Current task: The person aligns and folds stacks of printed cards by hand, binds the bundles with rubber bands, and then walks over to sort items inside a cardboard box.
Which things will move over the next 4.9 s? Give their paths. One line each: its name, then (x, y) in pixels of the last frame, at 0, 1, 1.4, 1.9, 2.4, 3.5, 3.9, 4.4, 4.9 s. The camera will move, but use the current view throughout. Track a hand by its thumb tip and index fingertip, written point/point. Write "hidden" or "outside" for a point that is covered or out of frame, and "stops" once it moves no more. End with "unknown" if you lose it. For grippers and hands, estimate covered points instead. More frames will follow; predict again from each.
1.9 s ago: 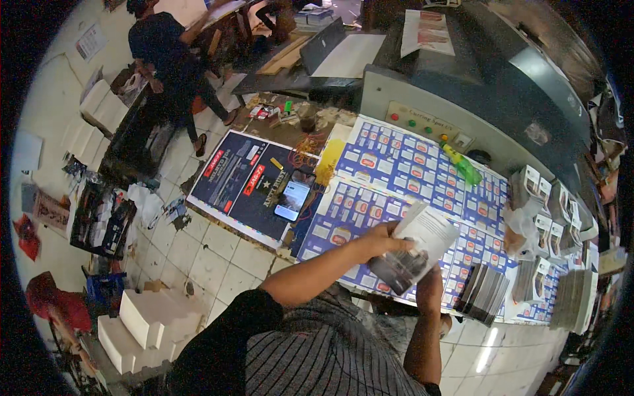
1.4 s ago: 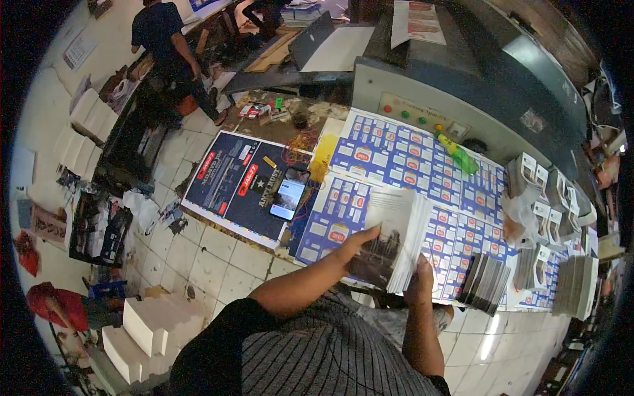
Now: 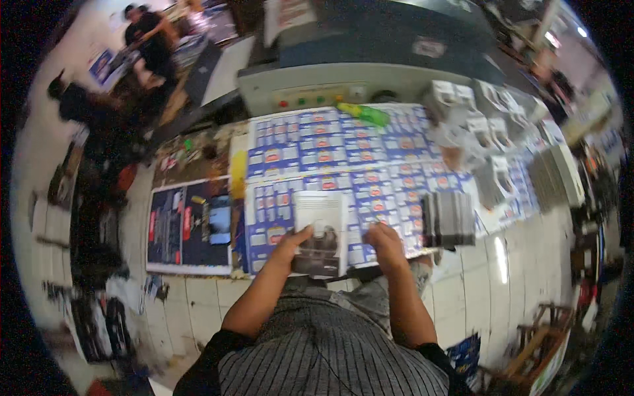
stack of printed cards: (320, 234) (224, 218) (243, 235) (311, 211) (313, 218) (322, 204) (332, 218) (330, 216) (332, 223)
left hand: (312, 224)/(318, 224) (211, 224)/(222, 214) (237, 240)/(228, 227) (309, 225)/(297, 189) (316, 235)/(301, 195) (321, 224)/(300, 192) (319, 252)/(308, 201) unknown
right hand: (376, 223)/(374, 236) (294, 215)/(299, 215) (256, 188)/(251, 179) (356, 192)/(357, 178) (320, 249)/(312, 199) (336, 223)/(336, 201) (331, 244)/(339, 197) (328, 246)/(333, 213) (330, 249)/(337, 216)

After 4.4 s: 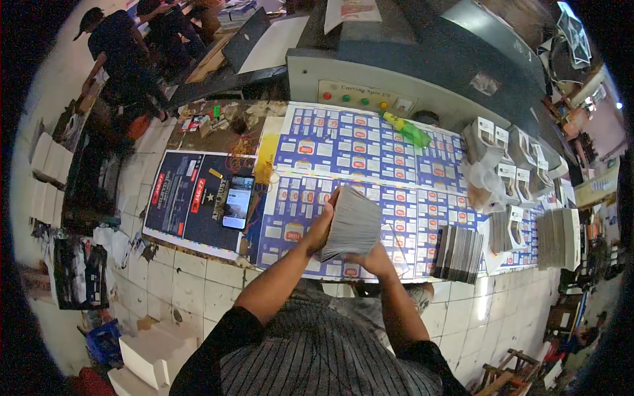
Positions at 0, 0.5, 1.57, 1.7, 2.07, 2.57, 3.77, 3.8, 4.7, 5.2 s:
stack of printed cards: (352, 225) (353, 233) (346, 242) (347, 245) (348, 250) (351, 247) (343, 245) (338, 247) (341, 240) (343, 235)
right hand: (343, 255)/(355, 222) (345, 258)/(358, 227) (339, 270)/(359, 237) (336, 274)/(357, 238) (338, 276)/(355, 242) (341, 274)/(346, 253) (350, 233)/(359, 237) (348, 233)/(358, 237) (345, 230)/(355, 234) (343, 233)/(357, 239)

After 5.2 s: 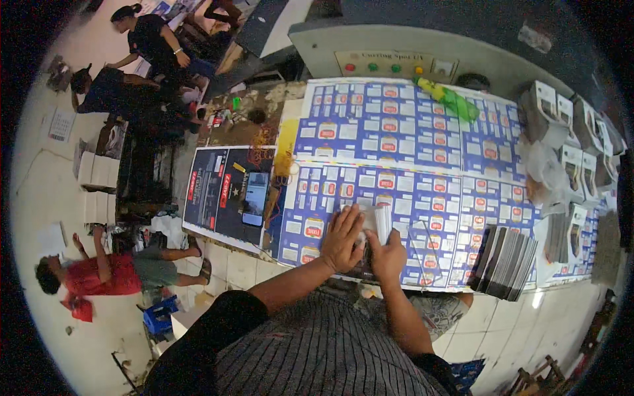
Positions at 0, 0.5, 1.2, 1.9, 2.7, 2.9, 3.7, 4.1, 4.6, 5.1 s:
stack of printed cards: (369, 233) (383, 244) (389, 237) (379, 227) (382, 233) (375, 240) (386, 234) (388, 240) (386, 235) (385, 232)
left hand: (362, 241)/(359, 211) (375, 245)/(372, 217) (373, 255)/(369, 220) (369, 264)/(359, 197) (347, 264)/(361, 202) (338, 216)/(367, 201) unknown
right hand: (367, 231)/(386, 236) (396, 236)/(397, 222) (414, 230)/(411, 210) (374, 262)/(404, 218) (372, 260)/(409, 219) (363, 277)/(408, 224) (370, 264)/(396, 229) (371, 264)/(397, 232) (379, 262)/(388, 243) (374, 261)/(396, 230)

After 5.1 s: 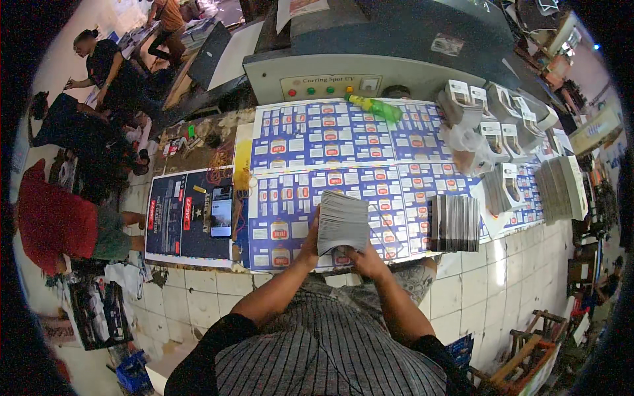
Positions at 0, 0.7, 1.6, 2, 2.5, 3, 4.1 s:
stack of printed cards: (343, 224) (344, 223) (370, 221) (375, 225) (325, 231) (336, 244) (375, 250)
left hand: (324, 225)/(326, 213) (322, 233)/(317, 204) (361, 248)/(337, 210) (369, 234)/(348, 197) (311, 259)/(303, 197) (309, 246)/(321, 227) (355, 264)/(360, 242)
right hand: (340, 250)/(352, 222) (344, 242)/(352, 214) (363, 246)/(360, 225) (379, 242)/(371, 216) (350, 254)/(356, 229) (358, 258)/(357, 229) (420, 238)/(396, 220)

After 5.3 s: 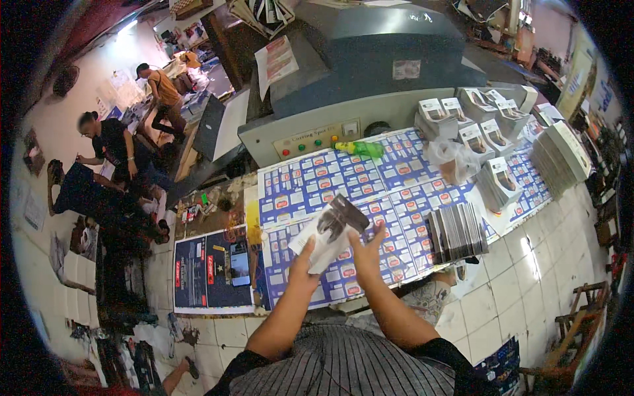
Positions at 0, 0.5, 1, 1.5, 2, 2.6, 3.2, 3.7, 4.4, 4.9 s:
stack of printed cards: (329, 233) (324, 239) (335, 264) (346, 271) (348, 263) (339, 256) (338, 254) (333, 274) (336, 253) (339, 254)
left hand: (308, 237)/(315, 232) (307, 247)/(310, 241) (318, 267)/(313, 254) (343, 279)/(320, 239) (350, 251)/(339, 255) (335, 263)/(328, 263) (328, 261)/(325, 259) (328, 261)/(323, 268) stops
right hand: (347, 232)/(377, 219) (373, 228)/(371, 223) (356, 265)/(355, 227) (351, 269)/(353, 236) (330, 226)/(348, 195) (309, 277)/(317, 243) (306, 255)/(315, 229) (319, 255)/(327, 233) (310, 268)/(318, 245) (323, 275)/(325, 258)

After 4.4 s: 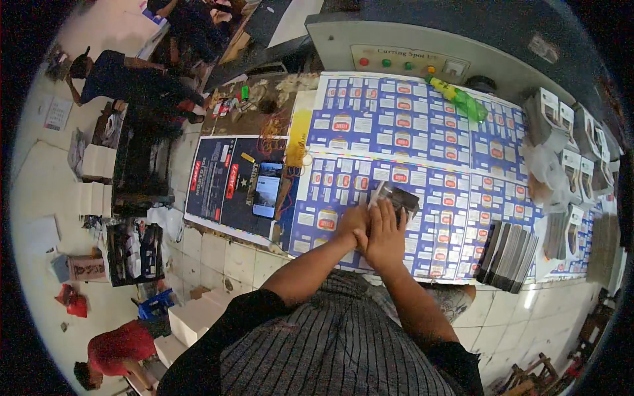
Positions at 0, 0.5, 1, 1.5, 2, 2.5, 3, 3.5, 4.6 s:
stack of printed cards: (390, 213) (393, 218) (385, 223) (387, 223) (389, 215) (387, 224) (376, 229) (375, 238) (379, 220)
left hand: (377, 212)/(371, 212) (382, 215)/(371, 219) (378, 210)/(373, 203) (377, 244)/(369, 195) (379, 238)/(377, 204) (385, 218)/(385, 207) (376, 210)/(368, 204) (370, 231)/(362, 225) (371, 219)/(367, 210)
right hand: (356, 226)/(376, 201) (366, 238)/(377, 219) (391, 235)/(419, 204) (387, 249)/(420, 203) (385, 245)/(417, 200) (395, 227)/(401, 214) (369, 202)/(392, 178) (364, 208)/(381, 177) (351, 240)/(368, 218)

